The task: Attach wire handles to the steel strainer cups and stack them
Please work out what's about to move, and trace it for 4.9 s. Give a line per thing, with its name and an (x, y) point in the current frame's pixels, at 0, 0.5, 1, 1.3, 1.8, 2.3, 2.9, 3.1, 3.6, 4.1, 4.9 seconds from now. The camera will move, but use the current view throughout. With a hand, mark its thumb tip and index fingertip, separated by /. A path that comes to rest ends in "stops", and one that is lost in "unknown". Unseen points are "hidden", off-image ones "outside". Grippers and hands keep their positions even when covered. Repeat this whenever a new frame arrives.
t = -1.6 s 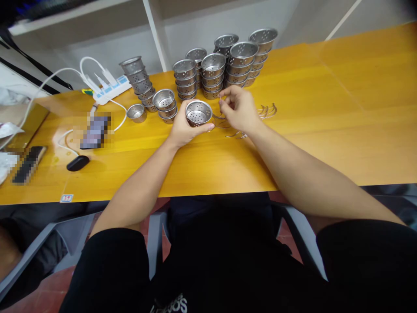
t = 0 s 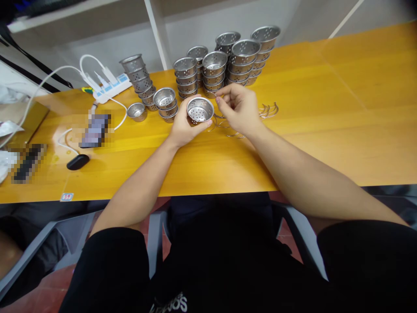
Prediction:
perforated steel strainer cup: (200, 111) (196, 110) (199, 111) (201, 113) (204, 116) (200, 116) (205, 118) (205, 118) (207, 117) (200, 113) (200, 111)
curved wire handle: (214, 96) (213, 97) (211, 99) (211, 104) (210, 108) (205, 114) (206, 119) (207, 119) (208, 119) (204, 115) (201, 118)
left hand: (212, 122)/(199, 97) (212, 120)/(199, 95) (212, 120)/(199, 100) (214, 127)/(200, 100) (217, 133)/(202, 104) (210, 133)/(203, 108) (214, 134)/(207, 107) (218, 131)/(210, 106) (219, 131)/(209, 107) (212, 127)/(198, 101) (210, 131)/(198, 98)
right hand: (210, 98)/(211, 99) (209, 99)/(211, 100) (204, 102)/(208, 104) (202, 108)/(206, 109) (203, 112)/(206, 106) (203, 121)/(207, 114) (204, 109)/(214, 114) (201, 109)/(214, 114) (201, 108)/(214, 112) (205, 107)/(209, 108) (208, 109)/(202, 112)

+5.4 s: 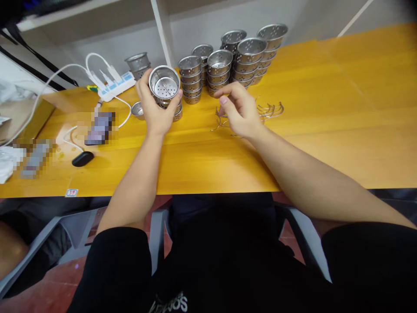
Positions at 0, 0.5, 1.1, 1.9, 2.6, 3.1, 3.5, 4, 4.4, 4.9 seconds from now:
perforated steel strainer cup: (137, 110) (137, 110) (137, 110) (140, 107) (198, 105) (202, 112) (197, 110) stops
curved wire handle: hidden hidden hidden hidden (221, 116) (222, 116) (217, 101) (218, 97) stops
left hand: (181, 92)/(152, 69) (178, 91)/(157, 81) (178, 94)/(155, 77) (152, 106)/(129, 97) (206, 125)/(189, 81) (209, 125)/(200, 101) (212, 122)/(198, 101) (205, 120)/(194, 92) (208, 127)/(197, 98) (206, 125)/(195, 95)
right hand: (221, 99)/(210, 98) (213, 102)/(207, 105) (211, 104)/(207, 106) (209, 100)/(209, 103) (218, 117)/(219, 114) (223, 116)/(222, 119) (212, 102)/(212, 105) (212, 99)/(215, 101) (214, 100)/(215, 101) (215, 99)/(215, 99)

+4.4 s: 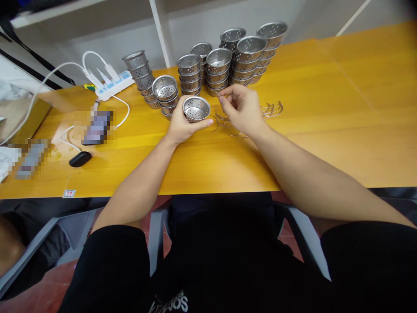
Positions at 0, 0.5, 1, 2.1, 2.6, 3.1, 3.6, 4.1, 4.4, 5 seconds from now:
perforated steel strainer cup: (196, 110) (197, 108) (197, 105) (205, 115) (203, 116) (204, 115) (203, 112) (200, 111) (201, 110) (190, 96)
curved wire handle: (218, 96) (217, 94) (216, 94) (212, 107) (208, 115) (207, 116) (205, 114) (201, 117) (202, 116) hidden
left hand: (208, 126)/(196, 97) (205, 124)/(194, 94) (205, 123)/(193, 93) (218, 132)/(206, 104) (212, 130)/(207, 107) (214, 128)/(206, 107) (209, 125)/(202, 103) (207, 127)/(199, 99) (208, 128)/(199, 99) (199, 117)/(179, 79)
right hand: (213, 99)/(215, 100) (215, 98)/(215, 98) (214, 98)/(214, 99) (202, 107)/(210, 105) (202, 120)/(214, 111) (202, 123)/(216, 111) (211, 105)/(209, 105) (208, 120)/(199, 117) (207, 121)/(199, 118) (212, 106)/(210, 89)

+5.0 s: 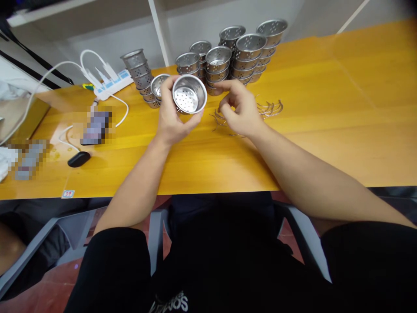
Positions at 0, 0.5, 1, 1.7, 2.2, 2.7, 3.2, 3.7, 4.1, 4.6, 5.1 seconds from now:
perforated steel strainer cup: (158, 87) (158, 87) (158, 87) (150, 97) (122, 98) stops
perforated steel strainer cup: (189, 95) (154, 73) (151, 78) (146, 84) (118, 87) stops
short stack of steel strainer cups: (170, 107) (170, 107) (170, 107) (161, 112) (140, 111) (138, 111) (133, 107) stops
stack of steel strainer cups: (194, 74) (194, 74) (194, 74) (194, 74) (194, 74) (194, 74) (194, 74) (194, 74) (194, 74) (194, 74) (194, 89)
left hand: (199, 117)/(178, 77) (164, 89)/(141, 65) unknown
right hand: (211, 105)/(209, 87) (209, 109)/(206, 96) (207, 111)/(205, 99) (207, 111)/(205, 103) (206, 111)/(205, 106) (206, 110)/(205, 107) (206, 110)/(204, 107) (207, 118)/(203, 108) (207, 120)/(202, 110) (204, 121)/(201, 112) (209, 121)/(204, 117)

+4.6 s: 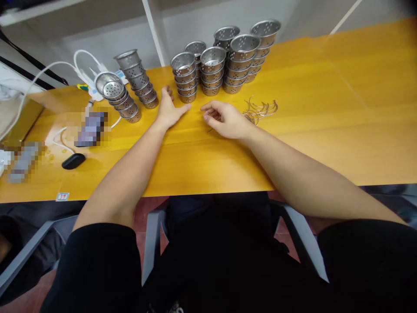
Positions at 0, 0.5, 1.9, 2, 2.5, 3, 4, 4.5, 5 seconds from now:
perforated steel strainer cup: (183, 63) (184, 71) (181, 57) (181, 56) (198, 99) (189, 101) (196, 107) (193, 103) (194, 103)
curved wire handle: hidden hidden hidden hidden hidden hidden (238, 110) (233, 106) (230, 95)
right hand: (200, 122)/(197, 113) (205, 122)/(200, 118) (218, 117)/(220, 118) (220, 116)/(220, 118) (223, 112)/(219, 116) (222, 114)/(216, 112) (243, 115)/(244, 118) (229, 105)/(233, 111) (226, 86)/(221, 86)

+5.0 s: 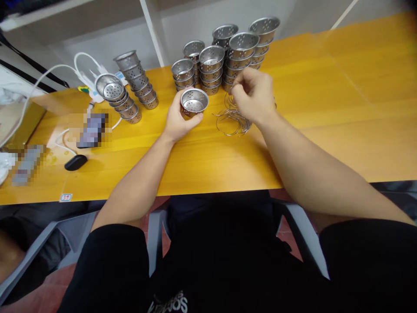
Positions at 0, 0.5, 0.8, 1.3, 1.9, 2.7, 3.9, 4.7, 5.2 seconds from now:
perforated steel strainer cup: (194, 103) (208, 120) (204, 118) (202, 112) (195, 105) (204, 114) (201, 113) (199, 110) (197, 107)
curved wire handle: (230, 94) (215, 89) (217, 89) (213, 95) (214, 94) (210, 105) (204, 115) (201, 113) (201, 113)
left hand: (202, 113)/(192, 89) (214, 139)/(213, 108) (211, 133)/(208, 108) (211, 130)/(201, 96) (200, 121)/(190, 92) (213, 128)/(204, 104) (210, 127)/(204, 105) (207, 121)/(198, 99) (204, 121)/(194, 96)
right hand: (226, 84)/(221, 85) (217, 75)/(209, 83) (206, 98)/(211, 78) (210, 100)/(210, 99) (210, 96)/(215, 99) (200, 108)/(210, 108) (204, 119)/(213, 112) (200, 110)/(205, 104) (205, 112)/(200, 108)

